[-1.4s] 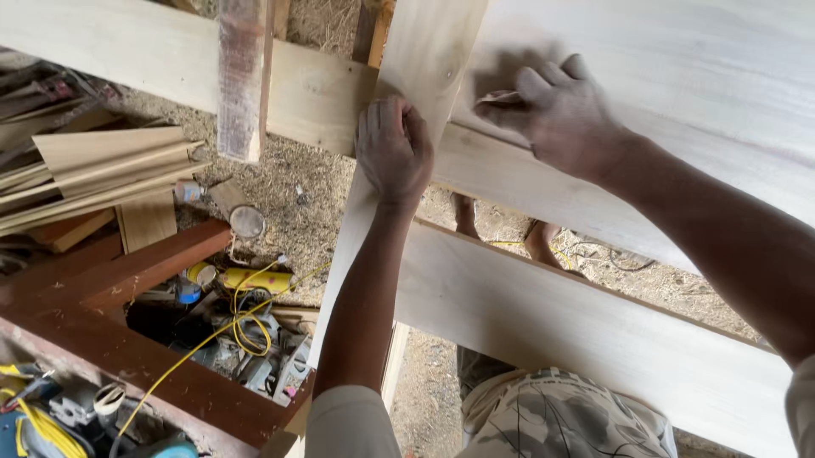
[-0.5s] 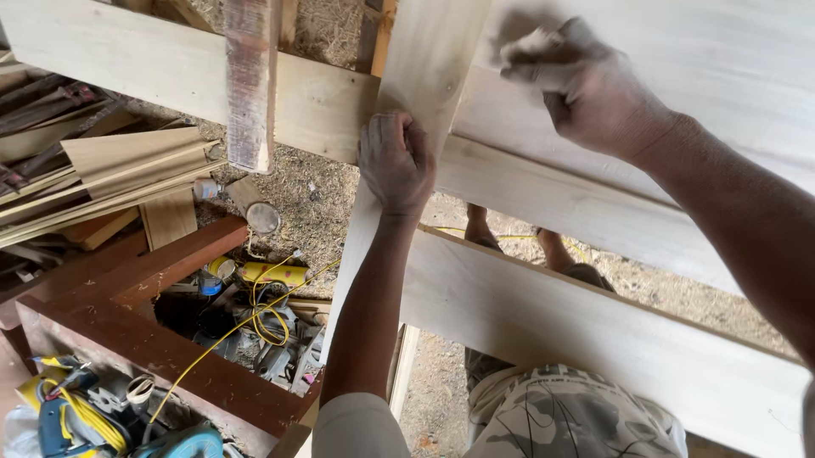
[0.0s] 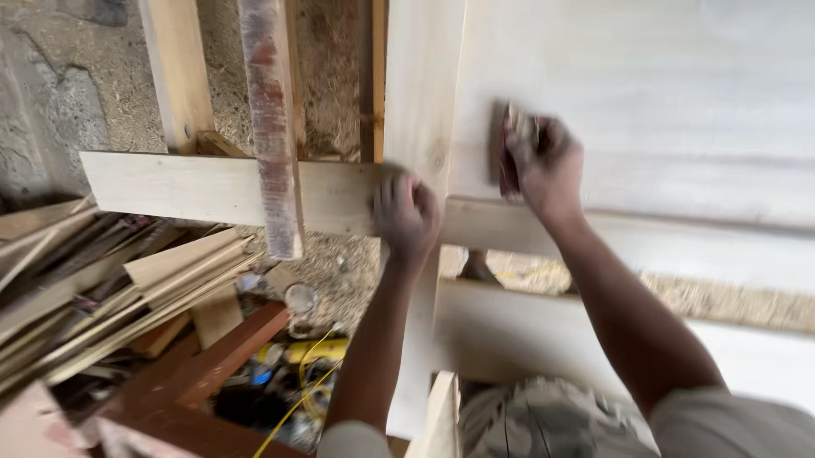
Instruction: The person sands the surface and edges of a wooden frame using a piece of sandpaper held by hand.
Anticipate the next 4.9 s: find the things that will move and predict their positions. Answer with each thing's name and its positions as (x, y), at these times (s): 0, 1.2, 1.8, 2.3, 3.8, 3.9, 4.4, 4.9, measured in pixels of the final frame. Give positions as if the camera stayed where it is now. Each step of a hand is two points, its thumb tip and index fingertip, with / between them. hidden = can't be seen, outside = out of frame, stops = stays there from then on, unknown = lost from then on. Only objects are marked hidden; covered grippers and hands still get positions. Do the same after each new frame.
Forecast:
folded piece of sandpaper: (513, 142) (517, 136) (623, 147) outside outside outside outside outside
left hand: (416, 186)/(415, 187) (445, 118)/(440, 73) (478, 167)/(460, 117) (474, 30)/outside (472, 6)/outside (480, 19)/outside (467, 17)/outside (464, 20)/outside
right hand: (509, 132)/(512, 124) (530, 124)/(529, 112) (623, 154)/(623, 138) outside outside outside outside outside

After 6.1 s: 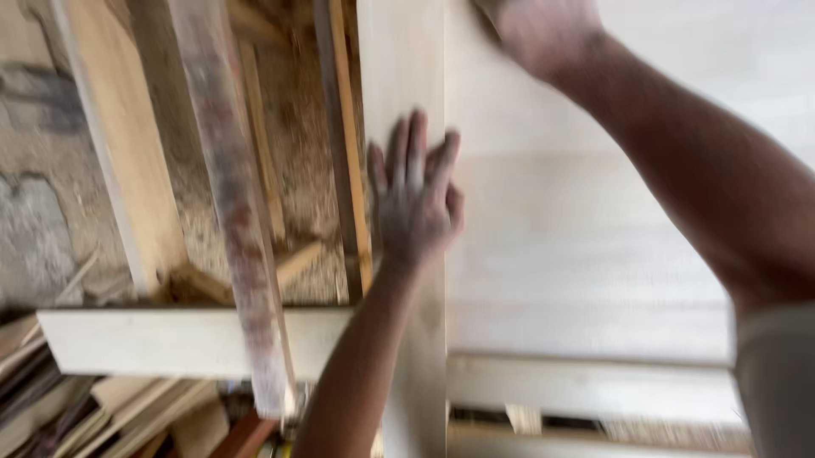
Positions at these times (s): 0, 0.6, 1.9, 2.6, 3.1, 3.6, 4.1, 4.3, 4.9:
folded piece of sandpaper: (486, 13) (479, 13) (499, 45) (473, 19) (462, 23) outside (472, 4) (454, 168) (465, 99)
left hand: (451, 176)/(453, 126) (445, 183)/(447, 134) (437, 175)/(415, 123) (440, 179)/(418, 126) (436, 172)/(412, 118) (429, 182)/(411, 132) (403, 182)/(384, 137) (392, 179)/(373, 136) (395, 177)/(379, 139)
right hand: (488, 23)/(486, 11) (496, 18)/(490, 7) (493, 63)/(518, 1) (459, 45)/(452, 27) (467, 42)/(448, 15) (466, 35)/(452, 1) (468, 58)/(452, 34) (449, 172)/(447, 151) (454, 117)/(453, 102)

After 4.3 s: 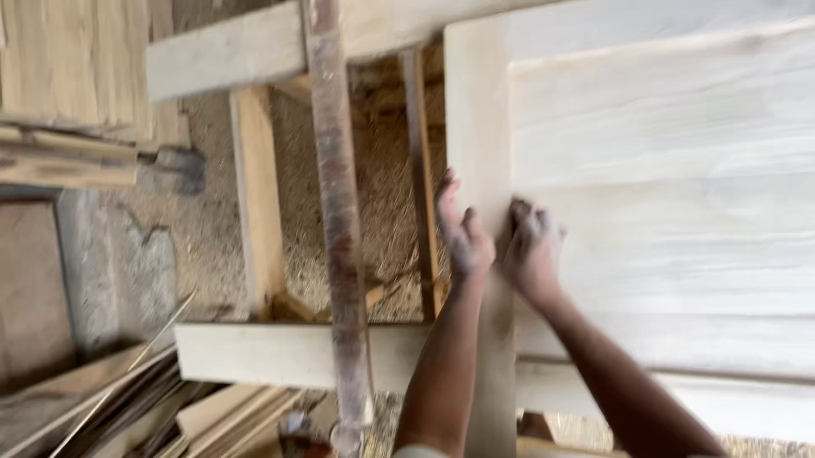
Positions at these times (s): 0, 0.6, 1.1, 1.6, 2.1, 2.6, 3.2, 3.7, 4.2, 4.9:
folded piece of sandpaper: (520, 209) (527, 159) (522, 246) (522, 143) (525, 75) (516, 192) (514, 289) (512, 203) (514, 243) (519, 154)
left hand: (472, 214)/(461, 181) (476, 210)/(465, 183) (473, 210)/(461, 177) (475, 212)/(467, 175) (483, 220)/(480, 191) (477, 221)/(472, 198) (473, 215)/(469, 193) (474, 217)/(470, 190) (478, 215)/(469, 181) (481, 216)/(478, 193)
right hand: (515, 212)/(514, 195) (518, 172)/(518, 161) (512, 254)/(512, 235) (510, 156)/(515, 128) (515, 120)/(514, 100) (508, 231)/(514, 202) (509, 303)/(512, 274) (497, 210)/(510, 185) (499, 252)/(513, 223) (502, 192)/(519, 163)

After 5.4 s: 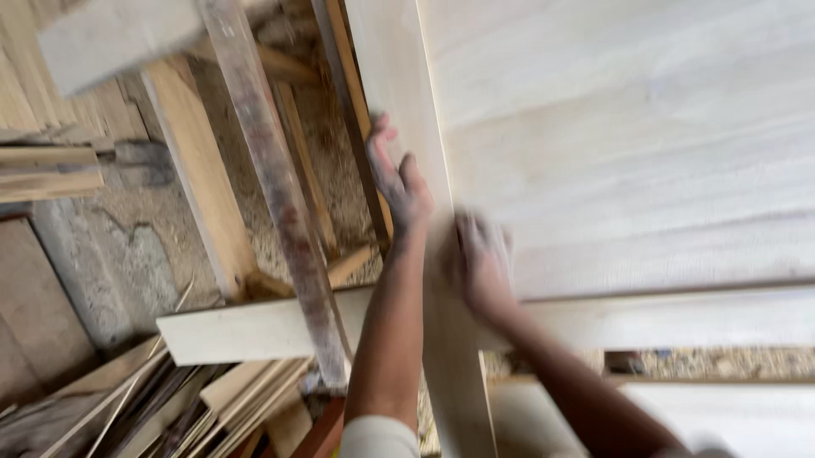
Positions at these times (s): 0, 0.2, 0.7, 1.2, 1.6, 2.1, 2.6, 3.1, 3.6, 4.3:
folded piece of sandpaper: (462, 221) (456, 184) (505, 270) (481, 292) (500, 284) (604, 281) (681, 276) (616, 269) (747, 266) (760, 285)
left hand: (406, 160)/(392, 129) (408, 164)/(393, 138) (416, 237)/(410, 213) (416, 243)/(398, 224) (416, 242)/(399, 224) (409, 248)/(395, 228) (407, 251)/(393, 231) (407, 251)/(398, 230) (404, 263)/(398, 242) (403, 256)/(398, 237)
right hand: (462, 252)/(458, 216) (456, 221)/(454, 190) (522, 292)/(500, 281) (501, 303)/(487, 308) (533, 295)/(503, 303) (631, 284)/(584, 297) (697, 278)/(653, 294) (650, 291)/(611, 289) (777, 275)/(726, 289) (812, 282)/(775, 297)

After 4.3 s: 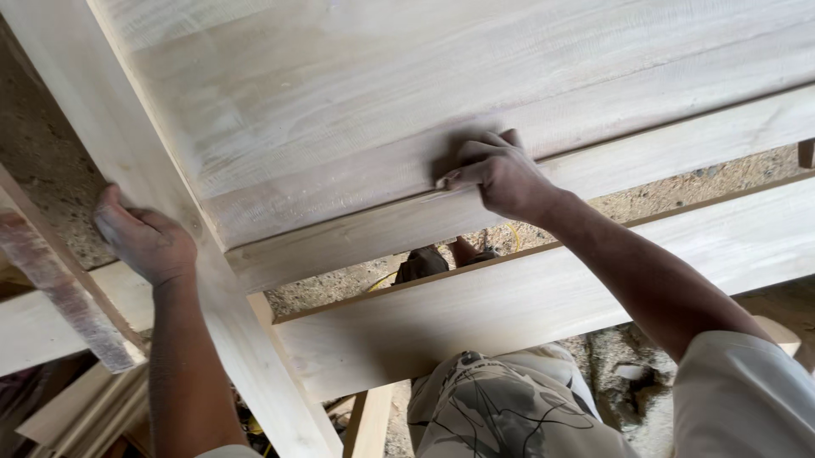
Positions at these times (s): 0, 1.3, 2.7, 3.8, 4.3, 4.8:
folded piece of sandpaper: (450, 179) (516, 168) (485, 176) (470, 185) (579, 152) (802, 84)
left hand: (140, 212)/(120, 191) (520, 176)/(521, 167) (483, 176)/(494, 169) (458, 199)/(459, 180) (556, 160)/(565, 149) (775, 95)/(789, 86)
right hand: (482, 170)/(458, 187) (690, 216)/(696, 205) (671, 231)/(673, 219) (670, 232)/(670, 219) (667, 230)/(668, 218) (691, 235)/(704, 213)

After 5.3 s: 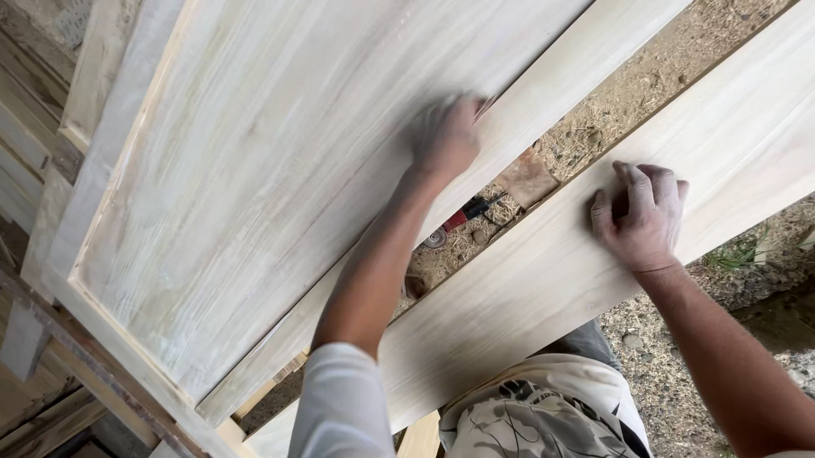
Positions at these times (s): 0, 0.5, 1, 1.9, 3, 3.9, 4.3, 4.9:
folded piece of sandpaper: (480, 106) (436, 169) (482, 108) outside outside outside outside outside
left hand: (466, 121)/(479, 110) (439, 164)/(448, 144) (478, 113)/(488, 100) outside outside outside outside outside
right hand: (608, 192)/(625, 162) (606, 201)/(627, 168) (606, 202)/(629, 168) (603, 198)/(625, 158) outside outside outside outside

